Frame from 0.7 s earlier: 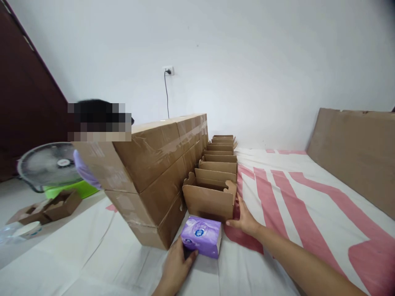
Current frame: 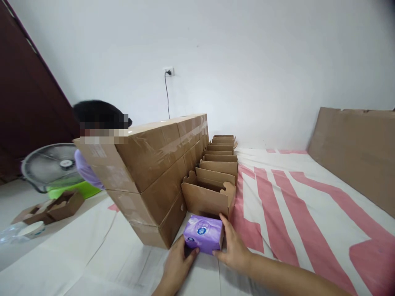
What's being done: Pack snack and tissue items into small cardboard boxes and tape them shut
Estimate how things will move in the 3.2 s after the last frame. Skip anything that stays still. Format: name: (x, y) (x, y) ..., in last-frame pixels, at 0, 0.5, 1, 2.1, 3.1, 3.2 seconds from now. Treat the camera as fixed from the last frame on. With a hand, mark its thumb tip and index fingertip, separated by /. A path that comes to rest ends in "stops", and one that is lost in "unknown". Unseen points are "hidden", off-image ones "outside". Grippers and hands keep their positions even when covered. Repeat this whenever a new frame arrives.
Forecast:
purple tissue pack: (204, 234) (212, 223) (212, 219) (206, 223) (200, 232) (200, 231)
left hand: (197, 246)/(195, 234) (194, 248)/(191, 232) (194, 249)/(194, 233) (197, 252)/(199, 235) (195, 246)/(189, 250) (195, 245)/(188, 250)
right hand: (215, 258)/(220, 216) (222, 236)/(225, 209) (222, 231)/(223, 206) (225, 209)/(233, 181) unknown

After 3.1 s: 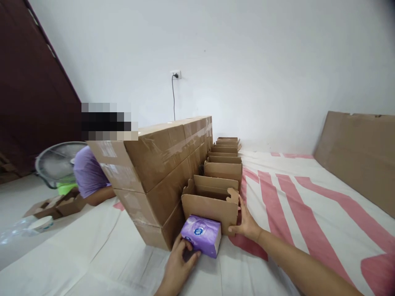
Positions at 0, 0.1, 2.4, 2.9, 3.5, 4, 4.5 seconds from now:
purple tissue pack: (202, 235) (202, 234) hidden (203, 233) (204, 232) (205, 230) (215, 221)

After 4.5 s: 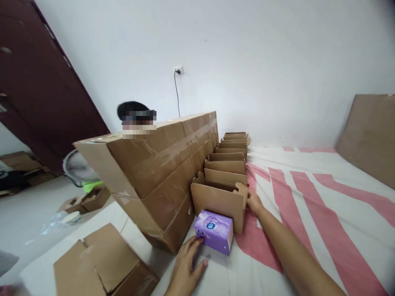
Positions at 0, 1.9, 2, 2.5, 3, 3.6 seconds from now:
small cardboard box with taped flaps: (102, 267) outside outside outside outside outside
left hand: (203, 259)/(203, 240) (122, 278)/(107, 280) (135, 285)/(123, 281) (230, 291)/(237, 267) outside/(237, 270) outside/(241, 273)
right hand: (241, 194)/(238, 191) (263, 230)/(262, 215) (263, 230)/(262, 215) (264, 229)/(263, 216) (276, 234)/(271, 224) outside

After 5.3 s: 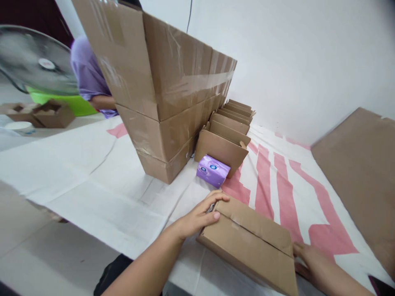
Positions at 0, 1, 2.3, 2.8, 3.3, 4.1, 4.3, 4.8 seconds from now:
small cardboard box with taped flaps: (250, 243) (246, 244) (247, 248) (252, 242) (248, 251) (255, 247) (257, 248) (249, 249)
left hand: (222, 216)/(229, 201) (220, 216)/(229, 201) (216, 228)/(225, 212) (215, 223)/(223, 209) (224, 275)/(224, 260) (215, 253)/(224, 241) (220, 274)/(220, 240) (219, 280)/(222, 219)
right hand: (291, 249)/(290, 251) (248, 228)/(235, 221) (252, 215)/(243, 218) (327, 279)/(323, 275) outside (301, 286)/(297, 269) (302, 286)/(298, 256) outside/(290, 235)

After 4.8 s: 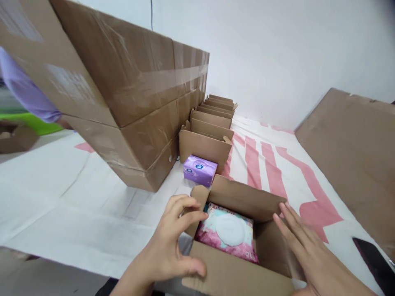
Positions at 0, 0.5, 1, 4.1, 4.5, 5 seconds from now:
small cardboard box with taped flaps: (239, 243) (239, 242) (239, 243) (220, 219) (217, 217) (224, 225)
pink wet wipes pack: (228, 232) (228, 232) (228, 232) hidden (283, 218) (293, 215)
left hand: (208, 284)/(208, 219) (206, 283)/(206, 204) (197, 290)/(188, 190) (194, 232)/(185, 222) (193, 225)/(191, 213) (178, 226)/(197, 188)
right hand: outside/(278, 220) outside/(270, 223) (271, 243)/(256, 226) unknown

